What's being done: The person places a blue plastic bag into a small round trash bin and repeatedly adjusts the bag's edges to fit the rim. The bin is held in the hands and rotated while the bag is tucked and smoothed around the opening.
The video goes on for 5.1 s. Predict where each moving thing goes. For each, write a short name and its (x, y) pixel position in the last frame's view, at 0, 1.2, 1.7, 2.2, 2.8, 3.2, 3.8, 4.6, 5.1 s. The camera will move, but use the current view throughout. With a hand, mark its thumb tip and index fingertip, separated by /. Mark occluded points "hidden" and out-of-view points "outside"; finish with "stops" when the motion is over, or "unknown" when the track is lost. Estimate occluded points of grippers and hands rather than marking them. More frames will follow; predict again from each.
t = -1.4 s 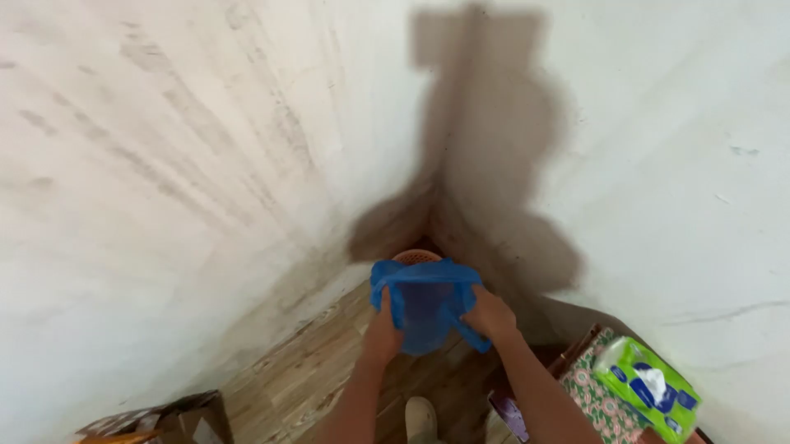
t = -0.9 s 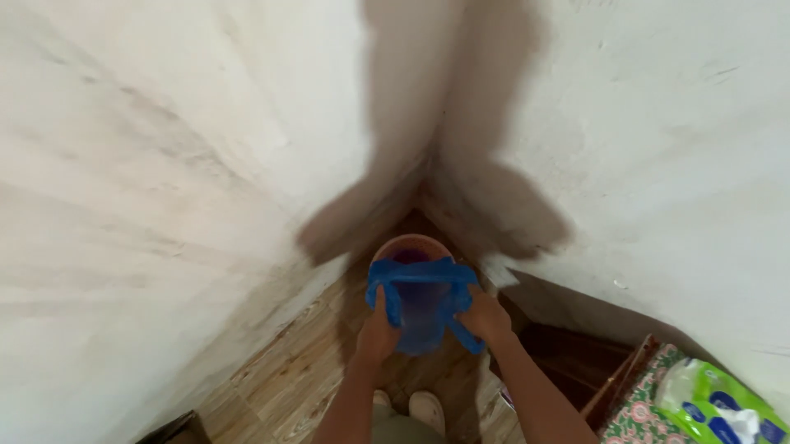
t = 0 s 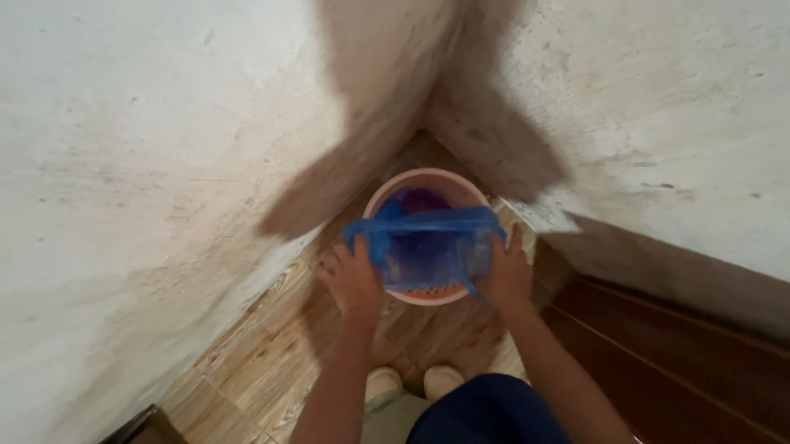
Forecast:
blue plastic bag: (425, 247) (427, 241) (435, 223) (420, 224) (433, 274) (433, 284) (465, 359) outside outside
round pink perforated trash bin: (428, 236) (428, 236) (428, 236) (440, 236) (457, 310) (458, 344) outside outside outside
left hand: (372, 268)/(356, 233) (441, 311)/(438, 275) (417, 225)/(403, 186) (384, 205)/(370, 197) (393, 281)/(379, 262) (395, 334)/(379, 302) (414, 405)/(408, 371) outside outside
right hand: (473, 279)/(492, 232) (451, 231)/(448, 191) (461, 221)/(456, 187) (465, 204)/(456, 178) (484, 269)/(483, 239) (482, 331)/(507, 304) (503, 413)/(533, 395) outside outside

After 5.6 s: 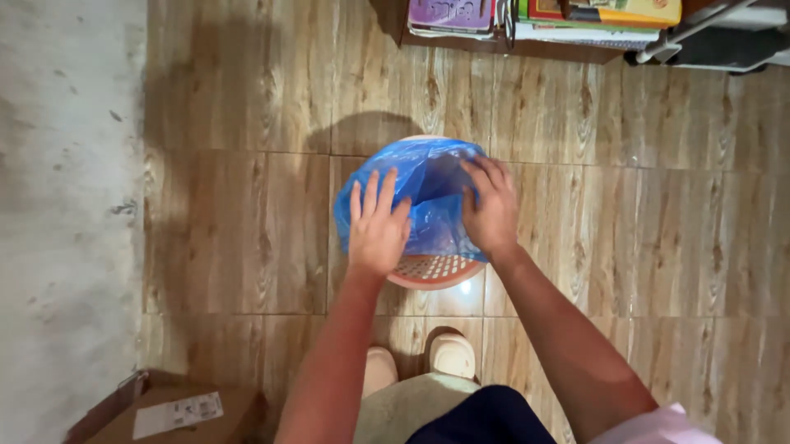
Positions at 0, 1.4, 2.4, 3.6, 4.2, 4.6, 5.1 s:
blue plastic bag: (422, 199) (420, 220) (399, 176) (408, 194) (413, 172) (412, 170) (410, 165)
round pink perforated trash bin: (427, 213) (429, 238) (403, 192) (402, 195) (409, 173) stops
left hand: (406, 216)/(404, 196) (354, 235)/(327, 227) (373, 214)/(341, 212) (367, 276)/(367, 272) (395, 263)/(402, 258) (389, 263)/(384, 257) (387, 215)/(347, 198)
right hand: (472, 188)/(466, 163) (455, 208)/(466, 167) (447, 238)/(493, 191) (463, 255)/(463, 245) (471, 219)/(469, 215) (446, 226)/(458, 211) (390, 260)/(390, 252)

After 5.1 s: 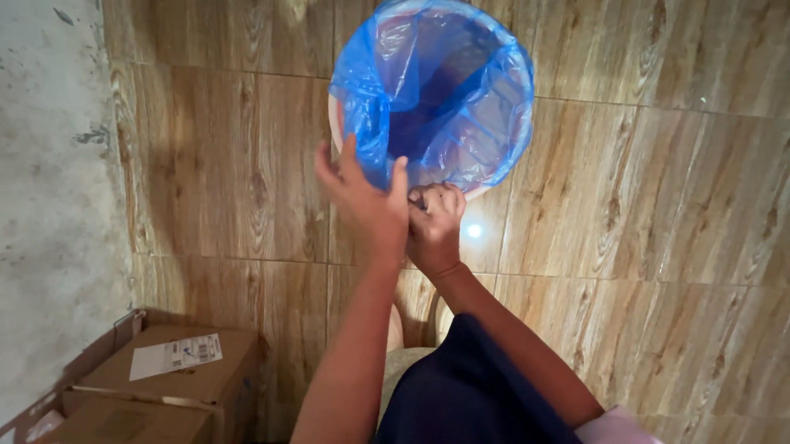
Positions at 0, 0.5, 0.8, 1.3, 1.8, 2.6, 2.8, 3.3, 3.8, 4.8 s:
blue plastic bag: (432, 96) (427, 95) (426, 93) (431, 90) (432, 85) (429, 87) (424, 84) (429, 86) (418, 85) (408, 80)
round pink perforated trash bin: (431, 101) (430, 97) (430, 95) (435, 92) (433, 87) (429, 88) (423, 85) (429, 87) (418, 87) (408, 81)
left hand: (400, 161)/(350, 136) (330, 161)/(336, 160) (340, 147)/(343, 143) (328, 114)/(331, 114) (332, 130)/(336, 121) (415, 192)/(418, 194) (407, 188)/(410, 191) (375, 184)/(379, 179) (359, 162)/(350, 156) (375, 170)/(370, 166)
right hand: (400, 214)/(401, 205) (411, 205)/(395, 190) (416, 202)/(399, 187) (419, 203)/(401, 186) (419, 205)/(400, 185) (484, 171)/(485, 173) (477, 173)/(473, 177) (505, 172)/(503, 168) (456, 171)/(457, 176) (474, 170)/(475, 171)

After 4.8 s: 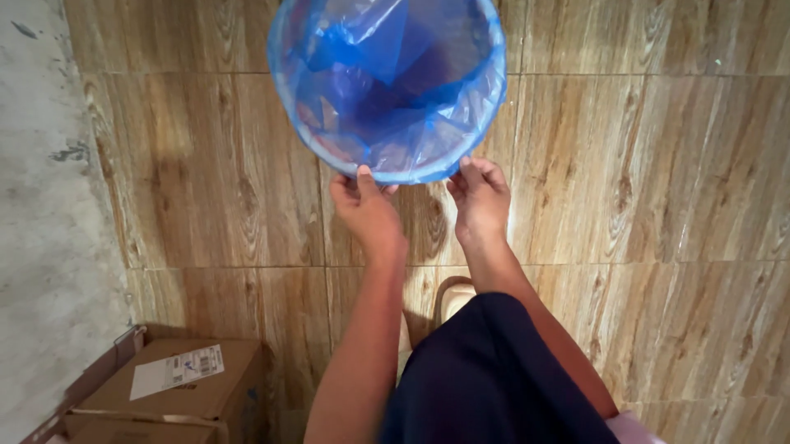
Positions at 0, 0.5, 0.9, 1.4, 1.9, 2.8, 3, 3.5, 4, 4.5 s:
blue plastic bag: (388, 69) (383, 70) (376, 72) (374, 75) (367, 76) (351, 82) (344, 82) (325, 79) (349, 82) (338, 81)
round pink perforated trash bin: (388, 70) (383, 71) (376, 73) (374, 76) (367, 77) (351, 83) (344, 83) (325, 80) (349, 83) (338, 83)
left hand: (360, 169)/(356, 165) (358, 164)/(356, 162) (386, 173)/(380, 163) (368, 179)/(367, 171) (344, 175)/(337, 168) (340, 172)/(327, 166) (348, 175)/(336, 168) (332, 181)/(324, 169) (325, 175)/(320, 164) (333, 170)/(331, 162)
right hand: (467, 160)/(469, 161) (451, 150)/(446, 141) (431, 160)/(430, 151) (414, 172)/(437, 153) (439, 152)/(440, 144) (404, 163)/(398, 168) (386, 169)/(378, 175) (403, 139)/(407, 137) (378, 175)/(380, 168) (399, 157)/(398, 158)

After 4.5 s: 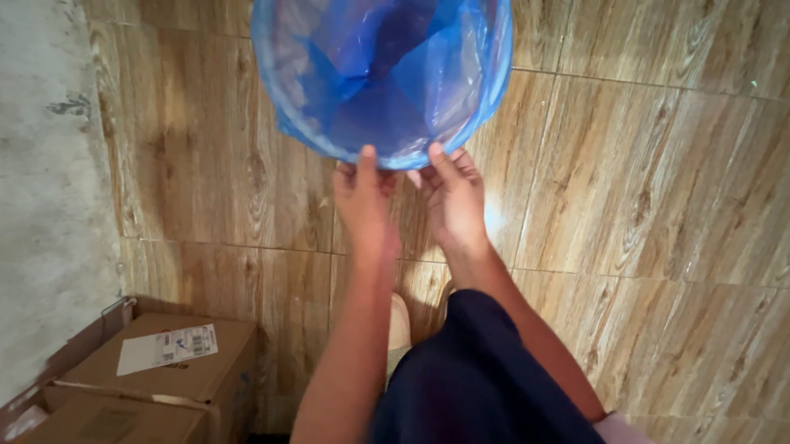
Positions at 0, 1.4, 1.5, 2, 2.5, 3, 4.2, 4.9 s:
blue plastic bag: (381, 57) (381, 57) (371, 58) (361, 58) (363, 59) (362, 60) (377, 54) (377, 57)
round pink perforated trash bin: (381, 58) (381, 58) (371, 59) (361, 59) (363, 60) (362, 61) (378, 55) (377, 58)
left hand: (364, 152)/(362, 144) (338, 145)/(340, 143) (356, 151)/(357, 148) (357, 155)/(343, 143) (382, 161)/(372, 150) (356, 159)/(353, 153) (359, 160)/(356, 157) (345, 157)/(328, 146)
right hand: (437, 146)/(435, 147) (453, 134)/(451, 141) (438, 136)/(431, 139) (446, 128)/(449, 123) (417, 152)/(426, 146) (425, 144)/(429, 133) (388, 179)/(364, 148) (402, 171)/(383, 156)

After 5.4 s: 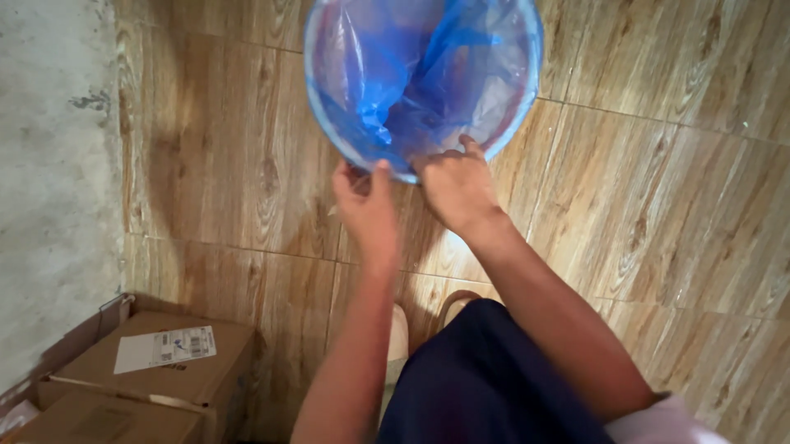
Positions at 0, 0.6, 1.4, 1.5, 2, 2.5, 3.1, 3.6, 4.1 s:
blue plastic bag: (423, 70) (431, 71) (466, 78) (465, 74) (461, 81) (443, 85) (445, 86) (455, 104) (464, 104)
round pink perforated trash bin: (423, 72) (431, 73) (466, 79) (465, 75) (461, 82) (443, 86) (445, 88) (454, 106) (463, 105)
left hand: (377, 163)/(354, 149) (373, 150)/(343, 132) (396, 152)/(386, 132) (387, 142)/(375, 122) (402, 159)/(355, 133) (369, 148)/(331, 125) (376, 157)/(350, 138) (376, 164)/(352, 139) (379, 157)/(357, 131)
right hand: (429, 173)/(411, 158) (436, 181)/(426, 177) (420, 182)/(421, 167) (431, 186)/(422, 145) (428, 193)/(427, 183) (428, 199)/(412, 179) (417, 200)/(423, 179) (457, 233)/(437, 181) (471, 247)/(457, 171)

